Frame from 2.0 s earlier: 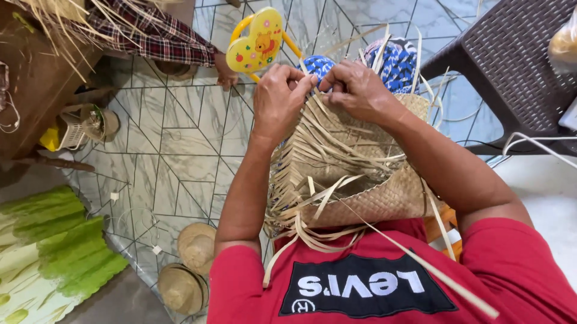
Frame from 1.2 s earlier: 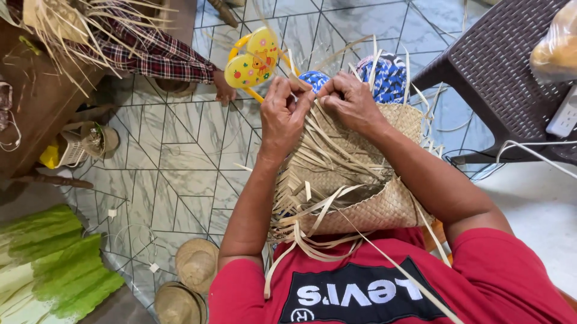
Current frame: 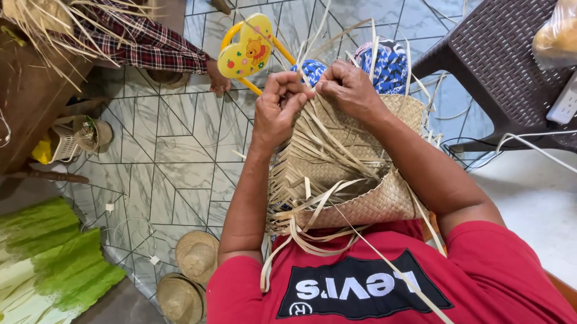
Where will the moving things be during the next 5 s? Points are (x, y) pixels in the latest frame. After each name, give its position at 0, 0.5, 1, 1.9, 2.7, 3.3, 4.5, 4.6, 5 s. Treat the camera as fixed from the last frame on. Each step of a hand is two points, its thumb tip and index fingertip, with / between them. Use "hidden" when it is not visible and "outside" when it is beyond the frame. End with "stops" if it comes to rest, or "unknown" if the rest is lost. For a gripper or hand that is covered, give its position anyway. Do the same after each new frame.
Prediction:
left hand: (305, 95)/(301, 78) (208, 120)/(209, 113) (269, 163)/(272, 170) (341, 130)/(335, 127) (341, 132)/(336, 128) (341, 131)/(335, 127) (310, 97)/(306, 91) (311, 98)/(308, 91) (306, 96)/(301, 99)

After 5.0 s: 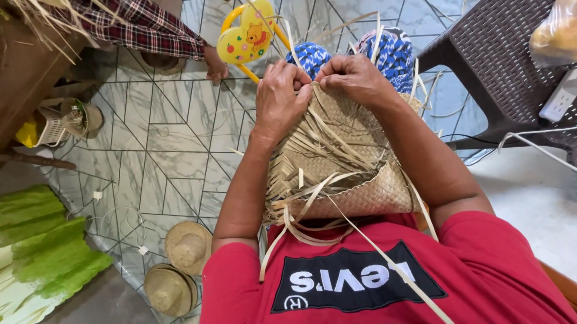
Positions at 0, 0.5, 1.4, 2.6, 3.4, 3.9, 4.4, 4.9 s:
left hand: (307, 86)/(302, 89) (308, 86)/(302, 90) (318, 84)/(315, 83) (314, 79)/(308, 82) (312, 88)/(315, 86) (310, 98)/(320, 80) (309, 99)/(318, 84) (318, 78)/(313, 81)
right hand: (324, 83)/(319, 83) (319, 81)/(321, 86) (328, 73)/(328, 82) (327, 79)/(327, 81) (321, 83)/(320, 79) (327, 78)/(330, 80) (335, 84)/(330, 84) (332, 82)/(334, 81)

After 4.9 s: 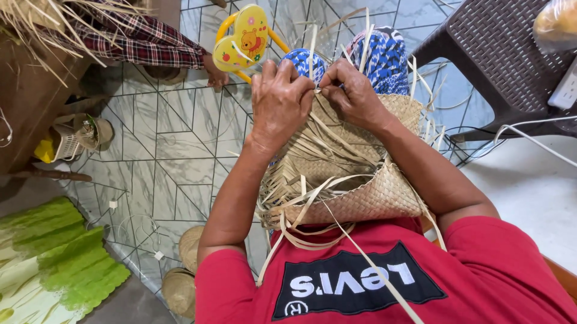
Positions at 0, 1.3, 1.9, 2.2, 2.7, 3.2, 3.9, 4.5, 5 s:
left hand: (310, 86)/(305, 89) (305, 93)/(296, 98) (305, 92)/(307, 83) (312, 93)/(309, 90) (310, 98)/(309, 97) (312, 94)/(308, 93) (310, 96)/(305, 95) (312, 96)/(307, 94) (302, 108)/(291, 105)
right hand: (326, 89)/(327, 88) (313, 85)/(320, 90) (317, 88)/(319, 93) (319, 87)/(318, 92) (318, 92)/(317, 95) (316, 93)/(317, 95) (322, 93)/(315, 89) (316, 95)/(315, 92) (317, 93)/(317, 91)

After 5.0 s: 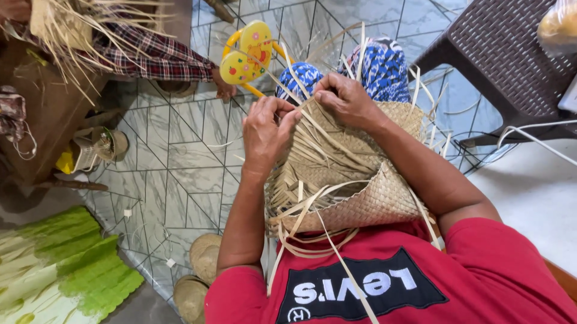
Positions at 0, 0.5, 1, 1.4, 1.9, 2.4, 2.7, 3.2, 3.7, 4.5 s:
left hand: (301, 115)/(290, 113) (298, 118)/(299, 114) (302, 113)/(302, 109) (296, 107)/(296, 112) (310, 115)/(300, 112) (311, 109)/(308, 108) (310, 108)/(309, 108) (306, 102)/(309, 99) (313, 103)/(312, 99) (310, 97)/(311, 95)
right hand: (316, 100)/(316, 98) (314, 101)/(316, 100) (313, 103)/(314, 101) (316, 116)/(329, 120) (319, 101)/(322, 102) (317, 105)/(319, 97) (316, 106)/(318, 103) (315, 108)/(329, 106) (318, 104)/(327, 105) (314, 112)/(323, 112)

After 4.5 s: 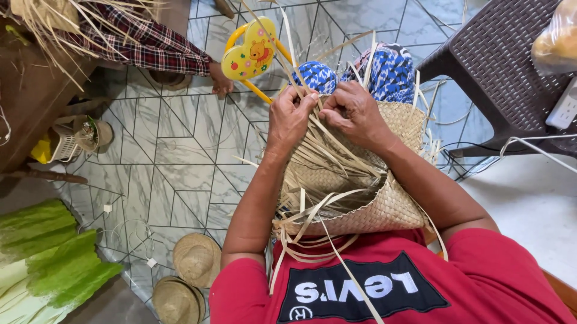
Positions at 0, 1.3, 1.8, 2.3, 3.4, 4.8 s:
left hand: (315, 98)/(316, 96) (307, 102)/(307, 107) (307, 106)/(307, 103) (313, 108)/(312, 108) stops
right hand: (319, 113)/(328, 113) (318, 104)/(309, 100) (310, 95)/(311, 98) (322, 116)/(319, 118) (323, 108)/(322, 110) (266, 48)/(268, 51)

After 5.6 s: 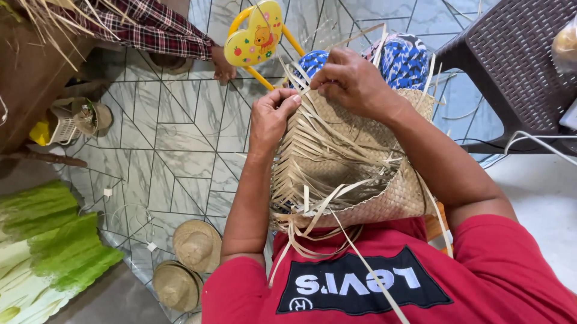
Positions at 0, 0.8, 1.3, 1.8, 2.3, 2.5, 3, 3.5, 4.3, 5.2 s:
left hand: (296, 101)/(298, 99) (301, 103)/(303, 97) (307, 103)/(308, 96) (307, 104)/(306, 103) (311, 93)/(309, 93) (313, 94)/(310, 94) (309, 93)/(312, 96) (303, 93)/(305, 94) (301, 97)/(303, 96) (304, 98)/(303, 99)
right hand: (323, 87)/(318, 87) (311, 103)/(328, 102) (323, 97)/(335, 96) (303, 85)/(311, 76) (314, 109)/(318, 104) (332, 114)/(323, 108) (324, 106)/(329, 94) (304, 93)/(313, 90) (312, 95)/(309, 76) (311, 83)/(308, 79)

